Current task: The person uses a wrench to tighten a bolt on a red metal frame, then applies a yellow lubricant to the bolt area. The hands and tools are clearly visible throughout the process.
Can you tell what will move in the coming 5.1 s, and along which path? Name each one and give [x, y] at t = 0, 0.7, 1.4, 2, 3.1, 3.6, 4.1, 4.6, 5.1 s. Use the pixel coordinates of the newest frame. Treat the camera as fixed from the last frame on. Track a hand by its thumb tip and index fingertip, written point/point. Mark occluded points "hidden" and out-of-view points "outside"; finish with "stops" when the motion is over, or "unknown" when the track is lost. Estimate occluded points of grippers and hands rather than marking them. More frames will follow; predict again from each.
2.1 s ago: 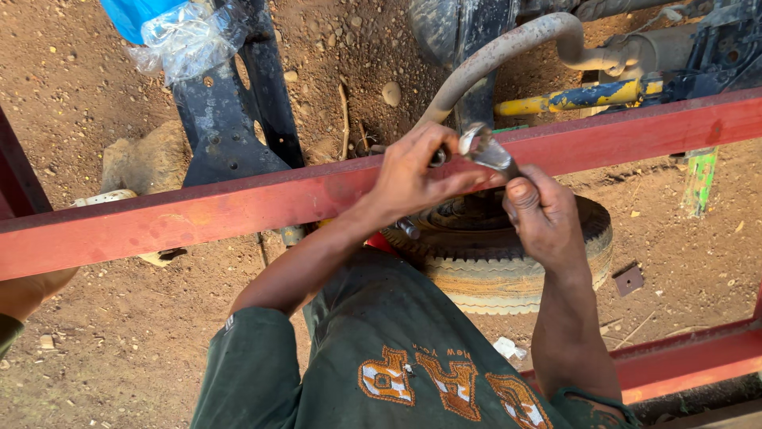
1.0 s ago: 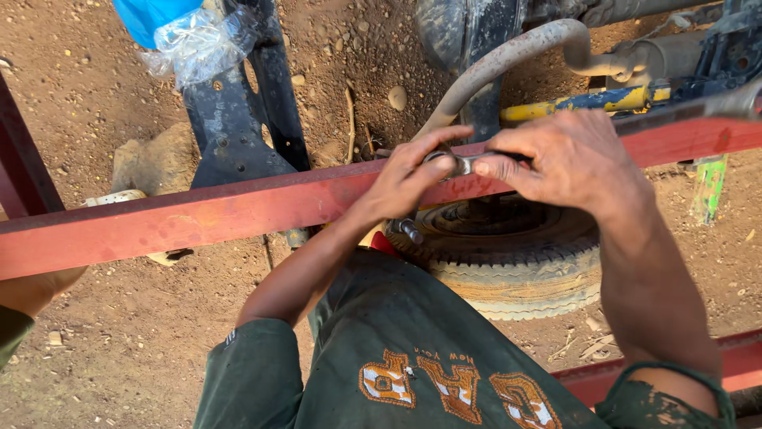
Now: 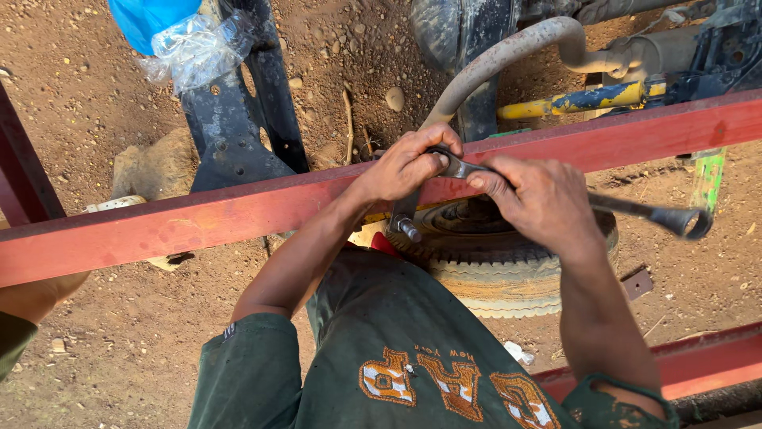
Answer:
double-ended ring wrench: [577, 198] [526, 233] [522, 180] [527, 178] [521, 182] [589, 133] [577, 70] [588, 126] [568, 202]
metal shackle plate with two bolts: [406, 207] [410, 197] [402, 217] [404, 216] [410, 192] [409, 195] [400, 214] stops
left hand: [440, 162]/[453, 152] [443, 163]/[462, 152] [469, 158]/[446, 162] [460, 155]/[463, 137] [421, 186]/[421, 103] [410, 151]/[443, 109] [433, 160]/[456, 126] [435, 165]/[451, 157] [440, 166]/[455, 164]
right hand: [471, 180]/[487, 173] [468, 192]/[472, 188] [519, 185]/[505, 182] [529, 184]/[510, 183] [521, 190]/[505, 186] [476, 168]/[488, 150] [464, 153]/[479, 133] [471, 165]/[481, 152] [471, 180]/[482, 183]

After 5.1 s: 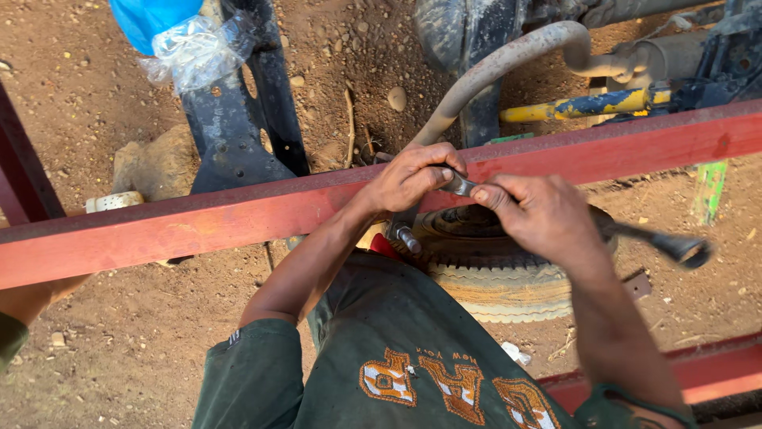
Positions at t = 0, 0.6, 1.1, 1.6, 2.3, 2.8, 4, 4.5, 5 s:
double-ended ring wrench: [574, 218] [515, 253] [557, 216] [565, 197] [532, 63] [588, 116] [512, 241] [520, 196] [520, 204]
left hand: [443, 175]/[458, 174] [428, 156]/[459, 162] [396, 153]/[441, 132] [435, 167]/[453, 149] [435, 165]/[451, 144] [441, 164]/[456, 142] [441, 170]/[459, 148] [433, 163]/[451, 162] [462, 174]/[443, 162]
right hand: [475, 192]/[486, 194] [470, 207]/[471, 205] [504, 199]/[509, 193] [474, 190]/[483, 176] [464, 150]/[486, 123] [480, 165]/[492, 146] [473, 206]/[473, 196] [517, 204]/[508, 195] [519, 209]/[506, 202]

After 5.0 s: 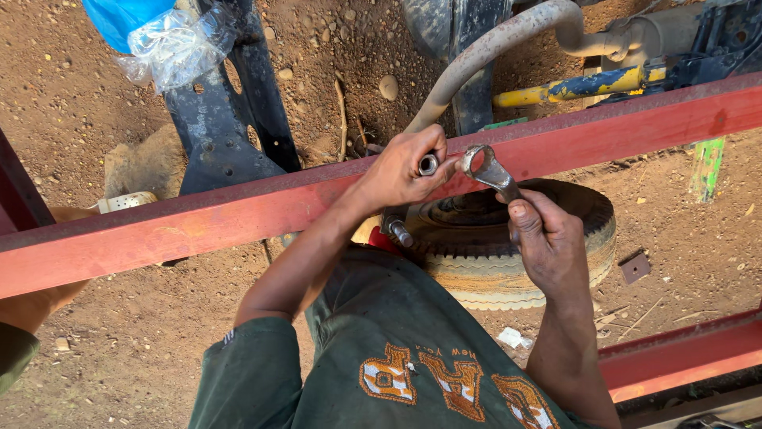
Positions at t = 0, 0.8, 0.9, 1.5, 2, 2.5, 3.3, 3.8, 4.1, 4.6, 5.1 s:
double-ended ring wrench: [514, 198] [527, 196] [524, 199] [522, 201] [518, 201] [572, 184] [575, 93] [554, 213] [533, 222] [578, 130] [564, 70]
metal shackle plate with two bolts: [396, 217] [402, 234] [398, 234] [394, 216] [395, 219] [394, 220] [399, 233] [395, 225] [396, 222] [402, 205] [398, 226]
left hand: [455, 168]/[435, 157] [471, 170]/[446, 135] [458, 151]/[441, 127] [453, 187]/[451, 110] [447, 159]/[458, 114] [431, 192]/[444, 103] [426, 166]/[430, 108] [428, 167]/[444, 117] [430, 167]/[444, 114] [406, 165]/[440, 108] [430, 157]/[447, 130]
right hand: [514, 203]/[501, 196] [530, 202]/[512, 196] [525, 204]/[508, 199] [523, 206]/[508, 200] [517, 204]/[505, 199] [500, 183]/[508, 174] [465, 162]/[494, 149] [467, 186]/[487, 196] [468, 190]/[472, 186] [475, 180]/[493, 160] [465, 159]/[484, 138]

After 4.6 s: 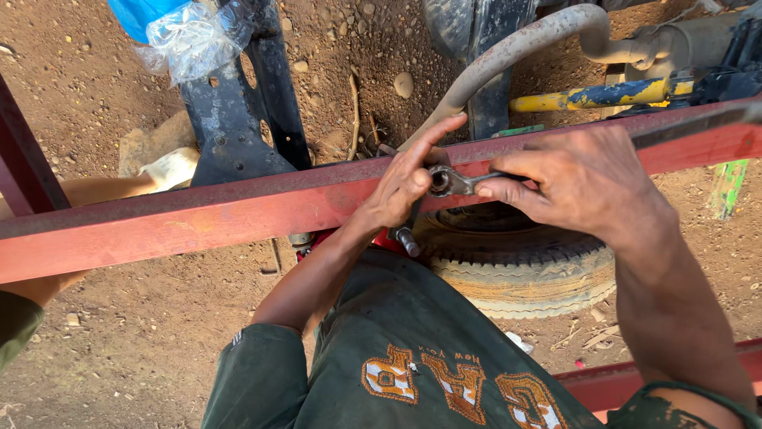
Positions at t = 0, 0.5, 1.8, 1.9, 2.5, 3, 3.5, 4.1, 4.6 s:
double-ended ring wrench: [599, 148] [588, 85] [491, 254] [490, 254] [496, 199] [450, 166] [451, 168] [470, 174] [470, 174]
silver hex nut: [438, 180] [443, 170] hidden hidden [440, 153] [386, 153] [438, 197] [457, 267] [434, 259]
metal shackle plate with two bolts: [410, 217] [404, 234] [404, 210] [404, 212] [397, 226] [411, 193] [417, 160] [414, 228] [414, 228]
left hand: [415, 179]/[453, 116] [441, 164]/[460, 138] [454, 162]/[469, 162] [450, 159]/[467, 166] [445, 152]/[448, 155] [363, 134]/[402, 144] [422, 183]/[455, 178] [439, 285]/[464, 250] [435, 258]/[426, 242]
right hand: [486, 193]/[506, 172] [478, 171]/[498, 148] [465, 224]/[459, 221] [466, 226]/[459, 219] [482, 183]/[479, 173] [440, 123]/[445, 123] [443, 120]/[459, 96] [461, 282]/[471, 260] [436, 284]/[446, 252]

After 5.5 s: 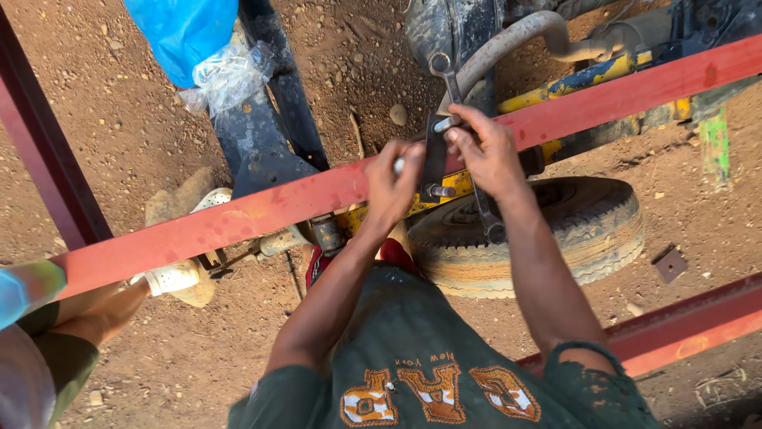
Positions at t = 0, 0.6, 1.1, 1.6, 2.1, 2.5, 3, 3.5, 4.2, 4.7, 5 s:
silver hex nut: [400, 166] [464, 115] hidden hidden hidden hidden hidden hidden hidden hidden hidden
metal shackle plate with two bolts: [435, 157] [446, 168] stops
left hand: [418, 149]/[413, 155] [459, 130]/[462, 99] [459, 135]/[464, 105] [461, 138]/[457, 112] [460, 140]/[459, 112] [449, 148]/[448, 122] [437, 153]/[439, 134] [440, 129]/[438, 124] [437, 127]/[443, 118] [445, 127]/[440, 118] [444, 130]/[444, 110]
right hand: [456, 130]/[450, 110] [470, 117]/[471, 102] [473, 113]/[476, 96] [455, 108]/[466, 112] [454, 108]/[463, 114] [444, 117]/[455, 115] [443, 116]/[450, 116] [443, 117]/[447, 113] [447, 111]/[449, 111] [446, 102]/[454, 104] [449, 100]/[460, 92]

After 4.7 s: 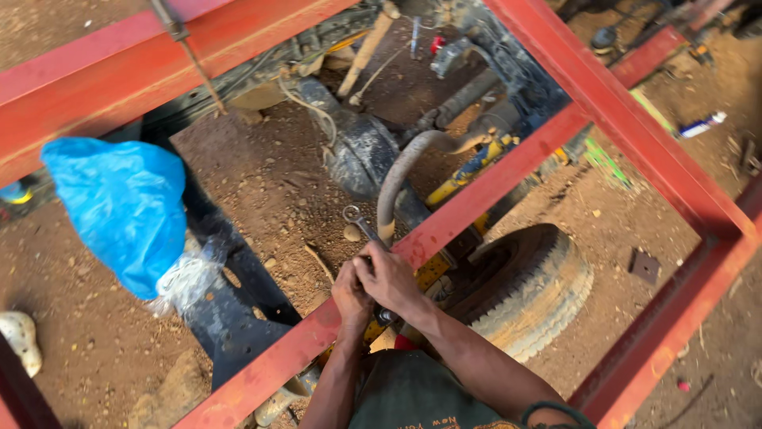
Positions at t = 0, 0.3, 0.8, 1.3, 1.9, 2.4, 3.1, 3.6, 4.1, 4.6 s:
silver hex nut: hidden hidden [366, 266] [368, 255] [372, 249] [371, 248] [354, 262] [397, 316] [428, 331] [438, 337]
left hand: [371, 268]/[364, 263] [372, 270]/[364, 255] [370, 268]/[364, 257] [372, 257]/[367, 246] [374, 254]/[370, 237] [374, 252]/[370, 237] [360, 269]/[360, 235] [368, 346]/[383, 270] [426, 348]/[419, 318] [433, 351]/[428, 334]
right hand: [357, 259]/[365, 256] [360, 253]/[366, 244] [372, 258]/[368, 255] [378, 254]/[376, 251] [374, 250]/[379, 243] [376, 251]/[379, 243] [391, 264]/[385, 256] [399, 321]/[401, 297] [436, 343]/[436, 315] [447, 348]/[451, 321]

